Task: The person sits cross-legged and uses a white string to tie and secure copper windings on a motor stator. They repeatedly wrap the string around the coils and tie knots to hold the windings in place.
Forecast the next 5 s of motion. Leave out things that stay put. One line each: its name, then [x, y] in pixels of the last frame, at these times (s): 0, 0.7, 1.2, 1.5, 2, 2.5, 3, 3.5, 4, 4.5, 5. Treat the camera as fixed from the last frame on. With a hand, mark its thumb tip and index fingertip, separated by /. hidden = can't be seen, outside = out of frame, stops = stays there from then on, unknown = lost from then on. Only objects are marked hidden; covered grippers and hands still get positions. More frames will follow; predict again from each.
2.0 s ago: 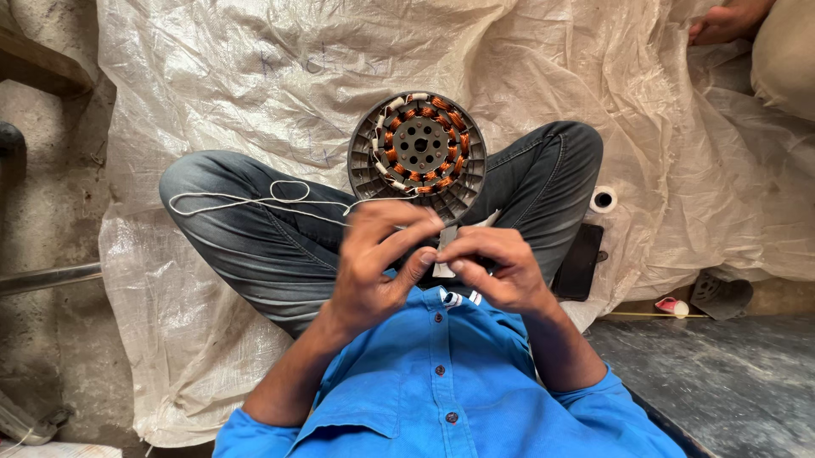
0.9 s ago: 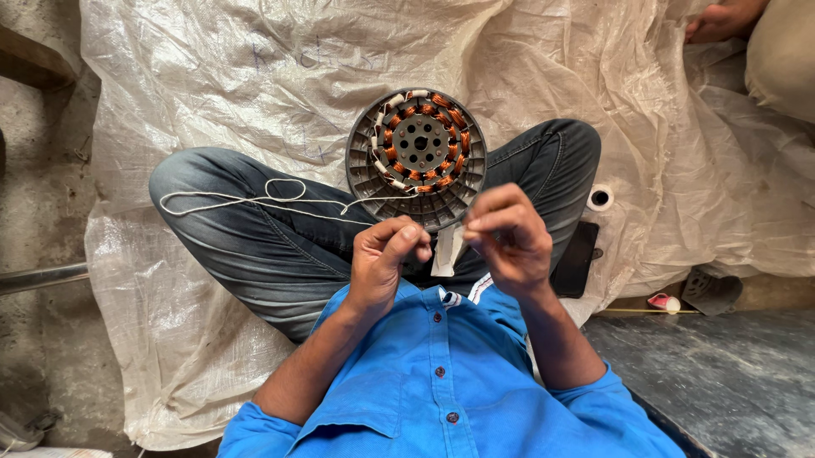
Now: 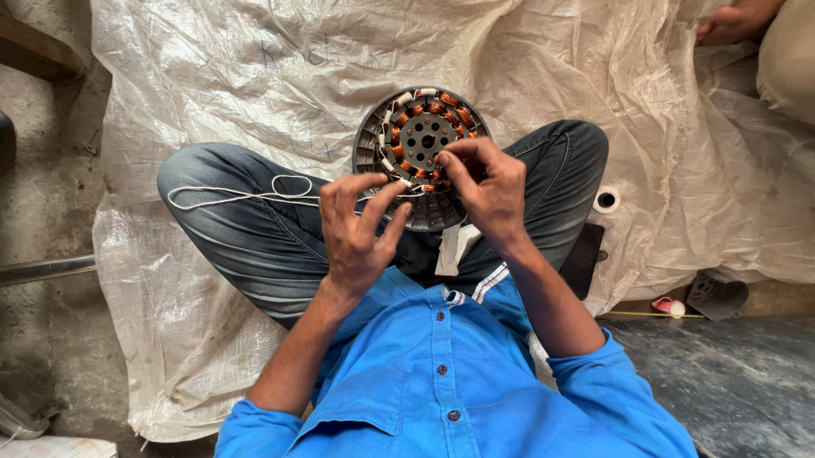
white string: [261, 196] [257, 197] [292, 216] [329, 215] [409, 206] [413, 197] [452, 194] [489, 181] [502, 191] [507, 196] [508, 197]
left hand: [411, 205]/[401, 182] [424, 217]/[421, 207] [451, 268]/[451, 252] [454, 290]/[456, 287] [402, 227]/[417, 231] [405, 220]/[417, 225] [413, 225]/[426, 231] [416, 225]/[435, 223] [401, 146]/[410, 140] [411, 209]/[404, 198] [421, 200]/[423, 189]
right hand: [445, 155]/[446, 148] [432, 175]/[440, 149] [419, 321]/[396, 309] [478, 249]/[449, 237] [683, 142]/[741, 133] [604, 227]/[564, 216] [452, 207]/[470, 188] [571, 163]/[583, 164] [434, 212]/[437, 207] [437, 207]/[442, 201] [434, 217]/[440, 210]

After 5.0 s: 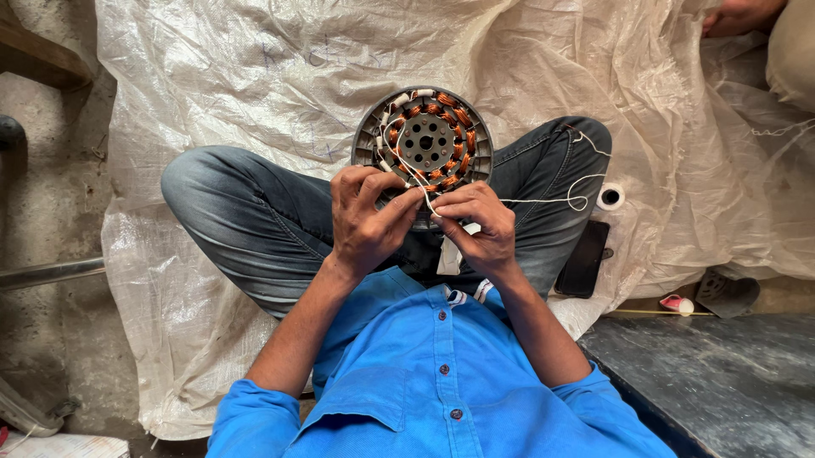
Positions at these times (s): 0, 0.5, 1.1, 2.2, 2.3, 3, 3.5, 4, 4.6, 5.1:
white string: [506, 200] [519, 204] [518, 201] [524, 187] [517, 175] [522, 215] [520, 221] [528, 230] [540, 238] [497, 237]
left hand: [419, 203]/[420, 192] [415, 201]/[411, 189] [409, 201]/[419, 188] [419, 199]/[422, 182] [418, 198]/[421, 180] [417, 199]/[418, 183] [421, 199]/[418, 185] [421, 198]/[419, 188] [442, 274]/[451, 258] [436, 291]/[437, 279]
right hand: [432, 219]/[438, 212] [420, 187]/[422, 178] [408, 144]/[416, 139] [593, 184]/[636, 163] [518, 191]/[549, 167] [410, 247]/[403, 239] [429, 263]/[426, 255] [442, 267]/[438, 268] [493, 287]/[492, 283] [525, 163]/[538, 153]

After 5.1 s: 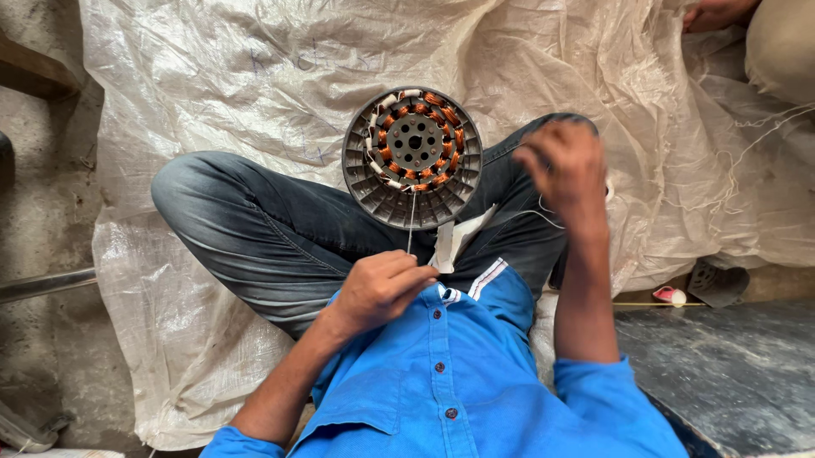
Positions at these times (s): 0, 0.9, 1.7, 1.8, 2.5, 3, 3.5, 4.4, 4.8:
white string: [490, 229] [460, 227] [507, 207] [513, 206] [512, 204] [471, 244] stops
left hand: [432, 285]/[433, 273] [437, 247]/[435, 228] [428, 234]/[427, 218] [423, 229]/[424, 213] [414, 208]/[413, 210] [409, 207]/[405, 205] [413, 214]/[402, 203] [414, 216]/[406, 206] [413, 210]/[404, 195]
right hand: [515, 156]/[528, 145] [467, 224]/[475, 214] [442, 230]/[446, 221] [453, 224]/[457, 219] [443, 226]/[450, 216] [446, 176]/[452, 173] [434, 151]/[437, 150] [433, 149]/[437, 149] [427, 150]/[432, 142]

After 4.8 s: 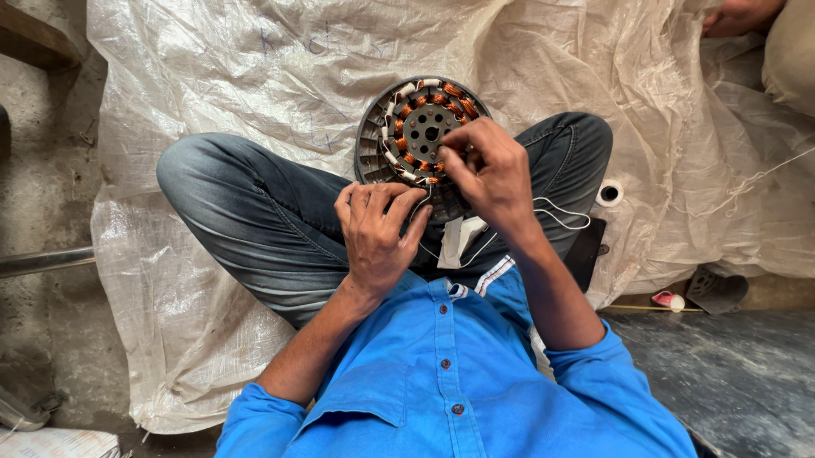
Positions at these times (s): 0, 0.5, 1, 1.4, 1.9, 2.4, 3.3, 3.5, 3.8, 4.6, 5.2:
white string: [485, 244] [486, 245] [486, 250] [478, 252] [477, 249] [473, 250] [481, 245] [485, 245] [486, 244] [410, 246] [435, 241]
left hand: [428, 207]/[420, 191] [429, 209]/[421, 193] [457, 219]/[448, 212] [431, 209]/[434, 218] [405, 202]/[416, 196] [424, 212]/[422, 207] [426, 209]/[422, 199] [426, 205]/[421, 188] [430, 199]/[434, 186] [463, 291]/[475, 266] [481, 340]/[506, 318]
right hand: [446, 147]/[451, 138] [443, 150]/[448, 145] [467, 205]/[480, 204] [470, 218]/[484, 217] [467, 166]/[480, 173] [455, 161]/[463, 163] [439, 142]/[446, 139] [437, 157]/[444, 149] [439, 160]/[446, 152] [410, 364]/[407, 328] [464, 239]/[457, 228]

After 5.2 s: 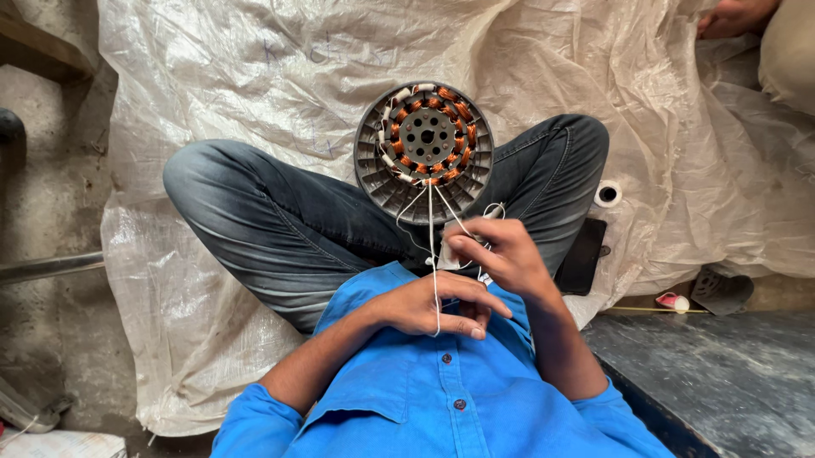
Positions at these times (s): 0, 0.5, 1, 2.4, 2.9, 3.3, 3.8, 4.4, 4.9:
white string: [432, 242] [462, 187] [476, 177] [459, 189] [448, 164] [450, 142] [450, 140] [479, 186] [458, 188]
left hand: [479, 337]/[504, 315] [418, 234]/[441, 232] [408, 223]/[435, 226] [376, 103]/[371, 89] [418, 199]/[411, 176] [420, 193]/[409, 179] [421, 195]/[421, 180] stops
right hand: [460, 239]/[454, 229] [696, 134]/[737, 124] [578, 159]/[576, 166] [432, 213]/[435, 206] [429, 216]/[440, 211] [412, 171]/[416, 162] [415, 163]/[427, 153] [549, 182]/[552, 193] [454, 202]/[470, 187]

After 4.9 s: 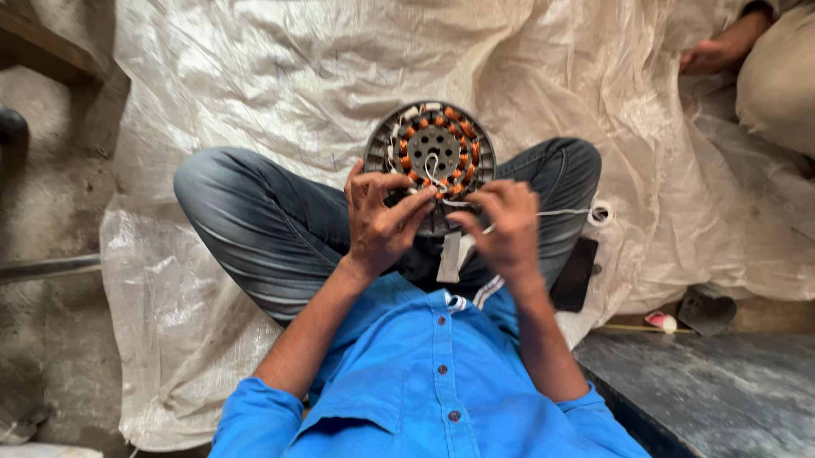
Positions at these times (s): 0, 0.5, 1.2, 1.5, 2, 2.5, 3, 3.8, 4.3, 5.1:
white string: [465, 204] [440, 267] [478, 290] [491, 295] [499, 290] [486, 291] [489, 312] [437, 245] [355, 244] [339, 243]
left hand: [432, 209]/[434, 191] [428, 211]/[430, 194] [426, 219]/[429, 205] [433, 218]/[431, 208] [429, 209]/[429, 198] [432, 210]/[434, 200] [440, 314]/[440, 304] [356, 251]/[375, 252] [450, 327]/[456, 287] [476, 318]/[473, 272]
right hand: [459, 216]/[476, 203] [396, 310]/[402, 298] [445, 333]/[451, 327] [427, 343]/[436, 332] [447, 333]/[453, 327] [508, 342]/[498, 325] [528, 334]/[522, 328] [519, 244]/[518, 236] [438, 301]/[448, 295] [458, 302]/[463, 292]

